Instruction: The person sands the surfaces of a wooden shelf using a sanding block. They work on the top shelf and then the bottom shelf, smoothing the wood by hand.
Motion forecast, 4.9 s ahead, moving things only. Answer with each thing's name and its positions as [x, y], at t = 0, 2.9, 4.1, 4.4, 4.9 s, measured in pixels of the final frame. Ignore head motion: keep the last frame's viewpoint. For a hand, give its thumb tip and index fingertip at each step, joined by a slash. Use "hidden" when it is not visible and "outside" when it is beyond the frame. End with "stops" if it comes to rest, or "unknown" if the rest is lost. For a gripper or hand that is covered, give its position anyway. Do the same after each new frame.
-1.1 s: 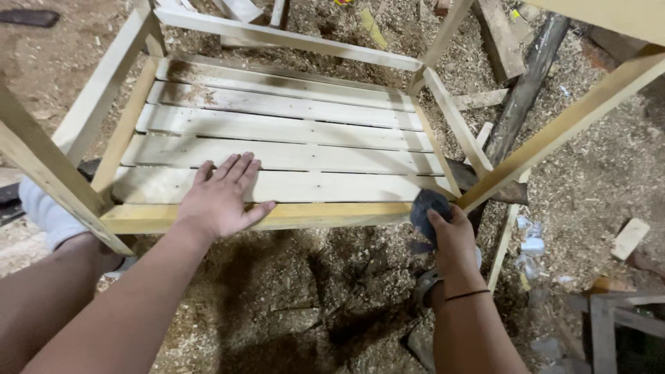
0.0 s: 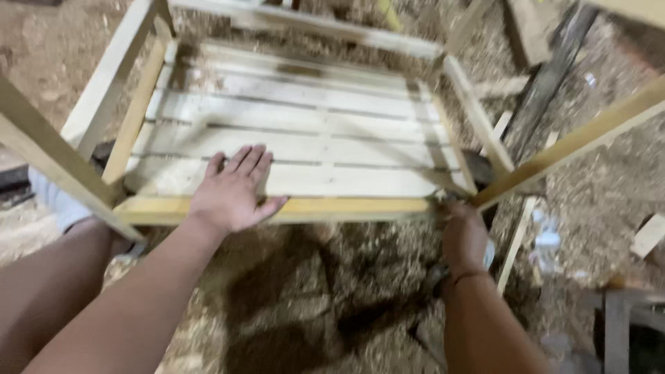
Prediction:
torn black and yellow sandpaper: [445, 198] [417, 190] [395, 182] [306, 172] [297, 170]
left hand: [286, 197]/[267, 150] [276, 183]/[273, 150] [292, 219]/[291, 164] [267, 207]/[292, 154] [294, 208]/[294, 167]
right hand: [437, 214]/[433, 201] [409, 195]/[404, 200] [370, 180]/[375, 178] [269, 202]/[270, 181] [356, 169]/[370, 150]

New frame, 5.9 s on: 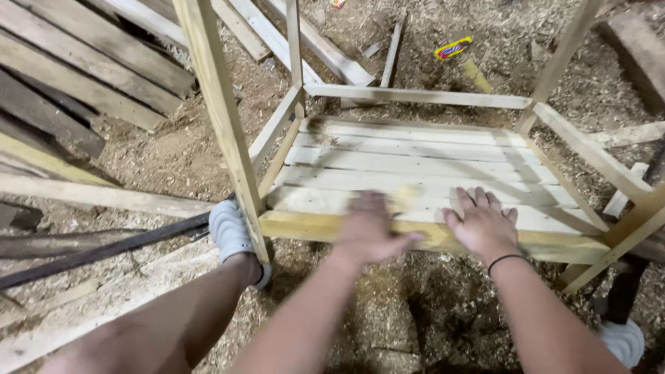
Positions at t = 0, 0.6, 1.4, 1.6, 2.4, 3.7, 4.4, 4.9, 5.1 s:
torn black and yellow sandpaper: [387, 199] [409, 207] [347, 191] [344, 194] [376, 204] [331, 185] [396, 227] [386, 228] [291, 214]
left hand: [422, 236]/[389, 207] [437, 239]/[405, 202] [336, 204]/[331, 181] [332, 210]/[340, 190] [416, 234]/[381, 195] [323, 192]/[331, 185] [407, 247]/[400, 215] [392, 265]/[379, 228] [332, 234]/[304, 205]

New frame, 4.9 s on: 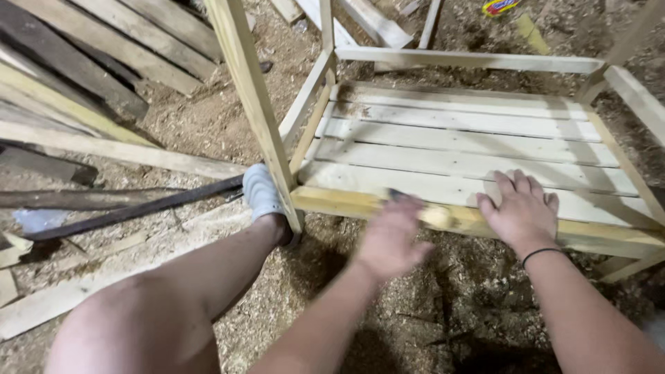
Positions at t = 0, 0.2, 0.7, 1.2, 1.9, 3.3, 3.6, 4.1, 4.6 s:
torn black and yellow sandpaper: [418, 208] [320, 189] [341, 191] [407, 201] [446, 219] [463, 208] [463, 208] [421, 208] [507, 224]
left hand: [422, 247]/[411, 207] [361, 211]/[333, 180] [378, 222]/[368, 211] [435, 248]/[417, 223] [456, 254]/[451, 210] [406, 187]/[402, 160] [408, 192]/[391, 160] [398, 181]/[396, 158] [400, 187]/[395, 162]
right hand: [480, 195]/[498, 172] [480, 192]/[497, 171] [480, 192]/[498, 170] [481, 192]/[500, 170] [483, 191]/[501, 172] [481, 186]/[501, 166] [483, 186]/[501, 164] [401, 213]/[410, 188] [474, 223]/[473, 219]

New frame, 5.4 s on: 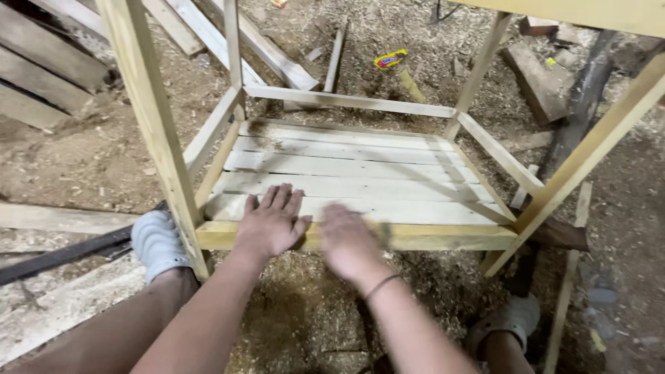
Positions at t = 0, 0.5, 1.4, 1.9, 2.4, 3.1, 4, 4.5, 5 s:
torn black and yellow sandpaper: [355, 222] [352, 208] [424, 211] [326, 197] [370, 193] [340, 181] [406, 171] [344, 176] [385, 176]
right hand: [335, 228]/[341, 213] [312, 220]/[318, 201] [418, 216]/[435, 207] [316, 197]/[337, 172] [364, 198]/[381, 183] [329, 185]/[344, 166] [390, 173]/[399, 173] [345, 174]/[342, 162] [370, 185]/[384, 178]

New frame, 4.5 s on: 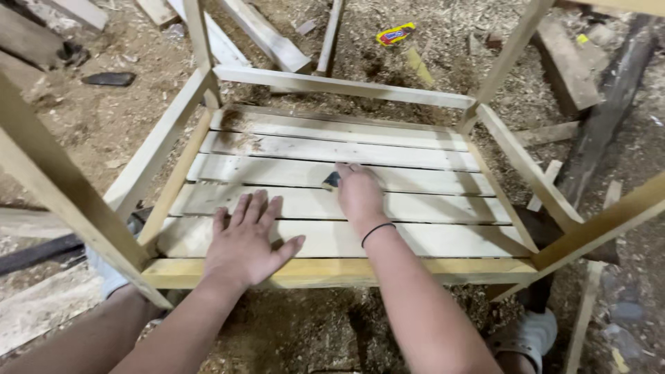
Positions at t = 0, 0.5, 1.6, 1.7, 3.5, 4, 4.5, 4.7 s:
torn black and yellow sandpaper: [339, 179] [386, 177] [388, 170] [353, 174] [333, 171] [267, 160] [367, 188] [373, 182]
right hand: [340, 178]/[337, 164] [368, 190]/[384, 181] [347, 189]/[376, 174] [340, 193]/[362, 171] [326, 200]/[339, 171] [259, 189]/[288, 161] [378, 207]/[377, 195] [394, 181]/[384, 182]

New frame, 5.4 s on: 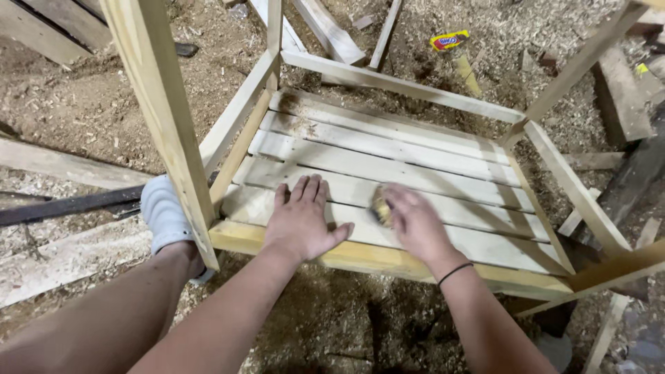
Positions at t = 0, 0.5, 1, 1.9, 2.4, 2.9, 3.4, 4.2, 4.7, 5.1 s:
torn black and yellow sandpaper: [384, 206] [412, 181] [385, 181] [435, 176] [457, 177] [470, 185] [460, 181] [400, 187] [465, 215] [498, 211]
right hand: [392, 215]/[386, 194] [407, 198]/[400, 164] [362, 193]/[379, 179] [395, 178]/[401, 176] [422, 181]/[426, 180] [457, 183]/[458, 185] [439, 180]/[439, 185] [369, 190]/[382, 194] [428, 207]/[433, 210] [488, 210]/[474, 210]

